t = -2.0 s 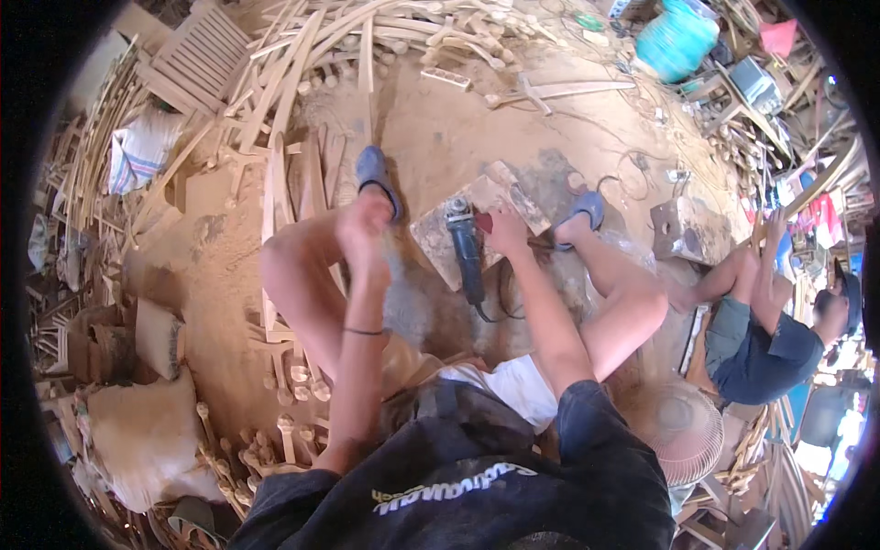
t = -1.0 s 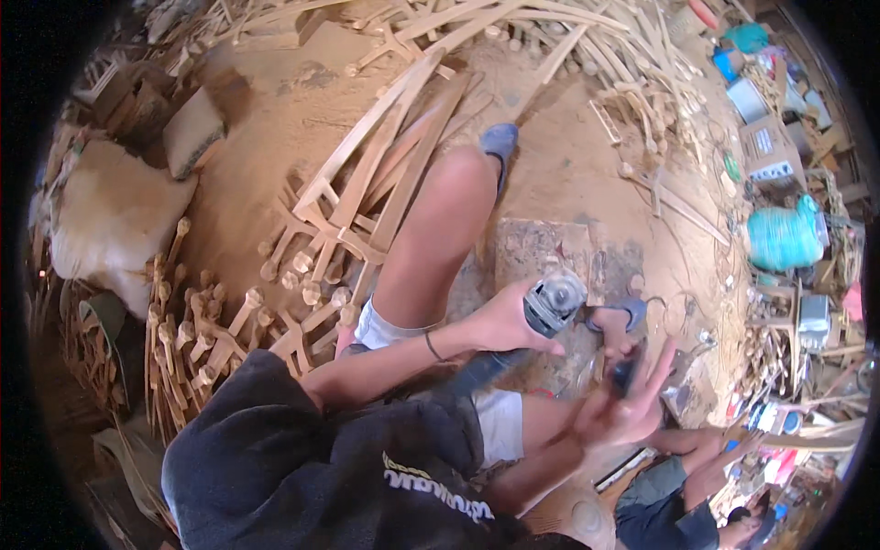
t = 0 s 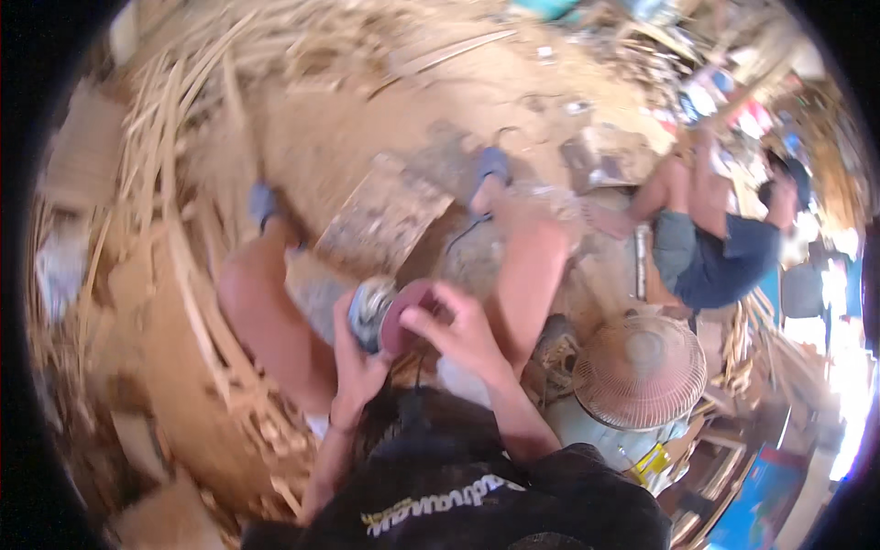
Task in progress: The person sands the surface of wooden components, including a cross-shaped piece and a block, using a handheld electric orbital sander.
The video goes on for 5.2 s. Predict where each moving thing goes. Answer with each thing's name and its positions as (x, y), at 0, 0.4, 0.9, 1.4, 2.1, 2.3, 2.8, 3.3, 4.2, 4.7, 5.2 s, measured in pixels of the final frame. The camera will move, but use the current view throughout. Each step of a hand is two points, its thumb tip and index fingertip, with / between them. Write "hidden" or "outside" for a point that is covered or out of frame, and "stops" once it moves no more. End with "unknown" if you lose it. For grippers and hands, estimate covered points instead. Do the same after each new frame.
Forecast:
blue and silver angle grinder sander: (371, 323) (358, 316) (359, 349) (355, 322) (377, 367) (379, 369) (372, 371) (369, 364) (377, 373) stops
maroon round sanding disc: (404, 316) (398, 318) (372, 318) (388, 322) (390, 322) (392, 321) (376, 316) (385, 323) (386, 322) (384, 321) (378, 317)
left hand: (398, 341)/(357, 290) (390, 335)/(346, 286) (379, 341)/(336, 291) (387, 339)/(343, 290) (391, 342)/(347, 291) (397, 344)/(351, 288) (384, 341)/(338, 292) (389, 343)/(342, 288) (395, 339)/(350, 290) (397, 341)/(355, 289) (389, 339)/(350, 290)
right hand: (400, 324)/(407, 303) (398, 320)/(401, 286) (381, 313)/(392, 284) (395, 328)/(396, 293) (385, 334)/(391, 292) (389, 325)/(405, 302) (381, 315)/(397, 323) (391, 323)/(392, 282) (385, 325)/(386, 298) (394, 316)/(391, 306) (390, 335)/(388, 341)

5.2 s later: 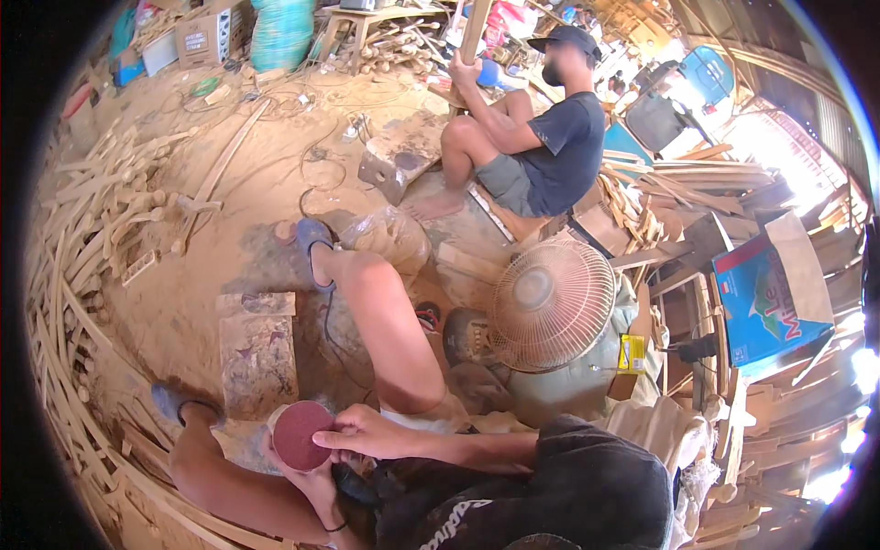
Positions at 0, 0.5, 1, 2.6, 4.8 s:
right hand: (319, 445)/(326, 448) (332, 432)/(338, 424) (339, 437)/(361, 449) (323, 468)/(294, 391) (312, 463)/(285, 442)

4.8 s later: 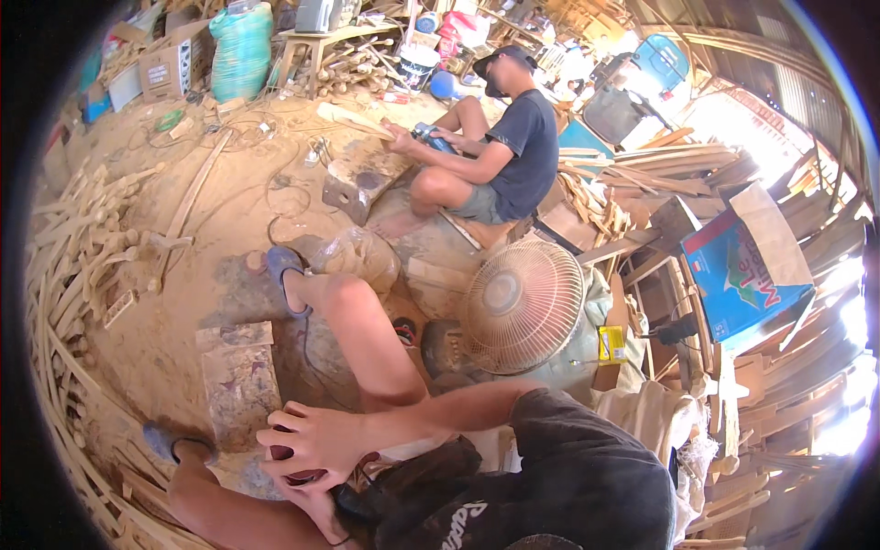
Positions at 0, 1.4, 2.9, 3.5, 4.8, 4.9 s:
blue and silver angle grinder sander: hidden (345, 498) (327, 466) (288, 401) (226, 282) (230, 282)
maroon round sanding disc: (296, 456) (297, 454) (280, 473) (235, 384) (190, 250) (203, 251)
right hand: (304, 485)/(275, 466) (302, 480)/(274, 458) (322, 471)/(296, 449) (283, 416)/(283, 371) (215, 304)/(239, 231) (215, 306)/(238, 235)

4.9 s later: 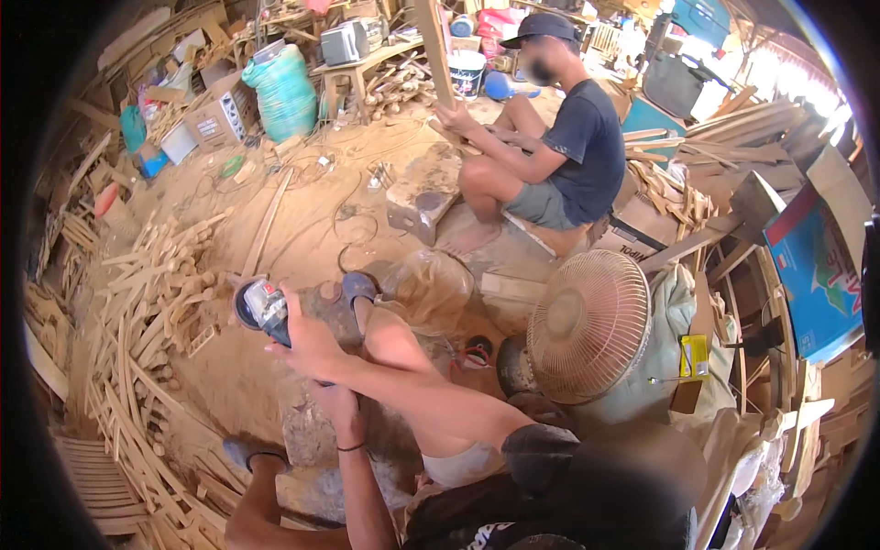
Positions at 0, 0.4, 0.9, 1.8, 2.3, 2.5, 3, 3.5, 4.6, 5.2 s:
blue and silver angle grinder sander: (280, 327) (267, 358) (287, 371) (291, 368) (291, 368) (292, 369) (291, 369) (274, 369) (333, 358) (333, 355)
maroon round sanding disc: (250, 304) (243, 350) (264, 360) (266, 360) (268, 359) (268, 358) (266, 357) (246, 360) (271, 331) (273, 321)
wooden sword with crossguard: hidden hidden hidden hidden hidden hidden hidden hidden outside (180, 548)
left hand: (339, 361)/(321, 357) (322, 368)/(318, 360) (359, 440)/(340, 426) (317, 488)/(305, 480) (317, 494)/(307, 487) (317, 497)/(308, 490) (316, 504)/(309, 498) outside outside outside
right hand: (267, 350)/(281, 286) (257, 370)/(263, 319) (285, 385)/(283, 340) (283, 384)/(293, 339) (284, 384)/(293, 336) (286, 383)/(294, 335) (283, 383)/(292, 335) (271, 383)/(279, 335) (289, 349)/(305, 308) (285, 338)/(304, 297)

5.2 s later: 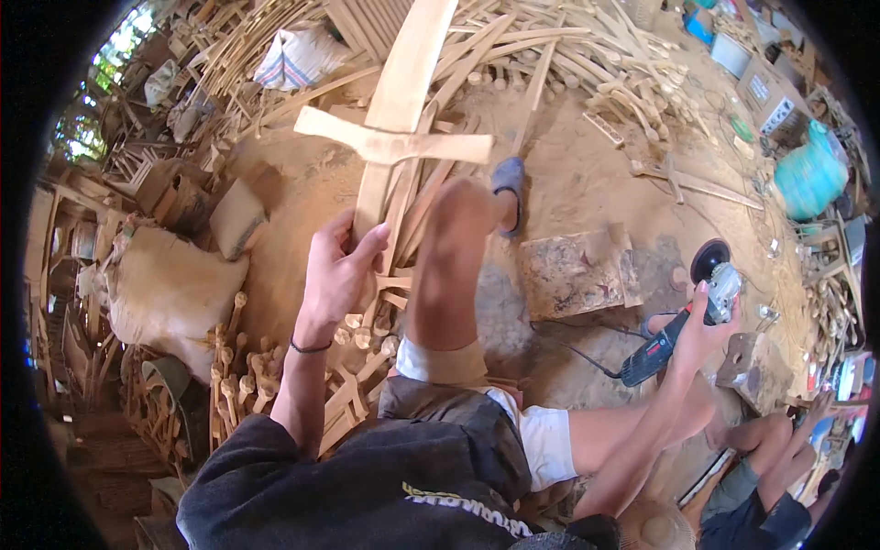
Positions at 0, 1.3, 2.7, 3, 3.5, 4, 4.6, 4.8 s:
blue and silver angle grinder sander: (679, 330) (586, 351) (606, 359) (599, 362) (605, 365) (609, 367) (589, 357) (568, 350)
maroon round sanding disc: (710, 263) (577, 310) (605, 314) (594, 315) (605, 318) (613, 318) (583, 311) (553, 303)
wooden sword with crossguard: (399, 103) (568, 258) (568, 272) stops
left hand: (388, 231)/(382, 238) (539, 364)/(538, 359) stops
right hand: (703, 283)/(726, 295) (572, 328)/(605, 311) (598, 328)/(630, 321) (592, 331)/(625, 324) (598, 335)/(633, 330) (604, 332)/(637, 330) (579, 328)/(613, 318) (552, 325)/(585, 307)

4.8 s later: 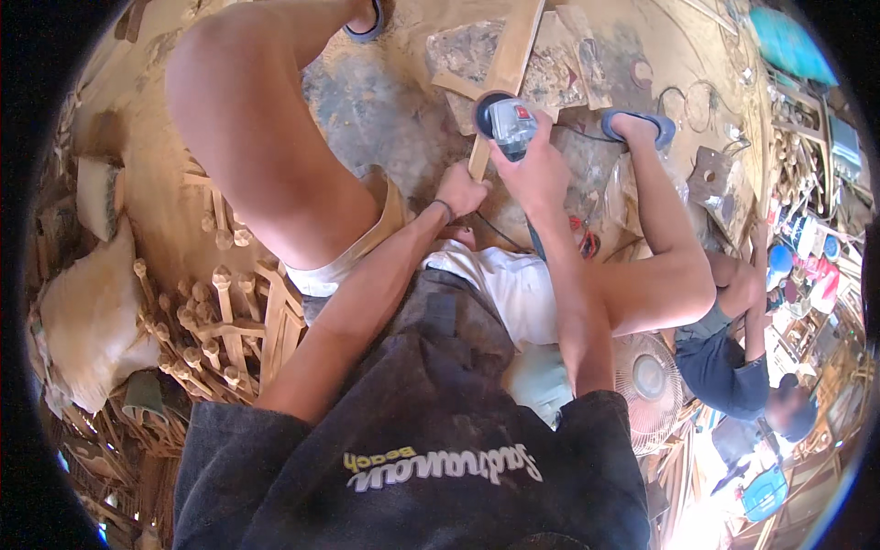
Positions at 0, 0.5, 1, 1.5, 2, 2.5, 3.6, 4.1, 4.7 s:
blue and silver angle grinder sander: (527, 176) (561, 181) (502, 139) (505, 144) (564, 182) (491, 129) (627, 204) (553, 173) (560, 182)
maroon round sanding disc: (495, 114) (547, 119) (463, 89) (469, 93) (551, 118) (453, 84) (645, 125) (534, 116) (549, 120)
wooden sword with crossguard: (512, 62) (522, 62) (526, 51) (528, 48) (520, 61) (525, 51) (535, 53) (511, 54) (513, 64)
left hand: (490, 184)/(482, 175) (493, 182)/(487, 168) (497, 181)/(491, 163) (497, 180)/(487, 167) (496, 179)/(483, 168) (498, 177)/(488, 163) (504, 172)/(522, 158) (495, 178)/(486, 171) (488, 177)/(487, 170)
right hand: (500, 145)/(543, 117) (539, 140)/(586, 125) (464, 116)/(506, 85) (472, 121)/(516, 90) (545, 139)/(593, 130) (459, 113)/(500, 80) (639, 151)/(674, 162) (531, 139)/(573, 114) (537, 142)/(580, 121)

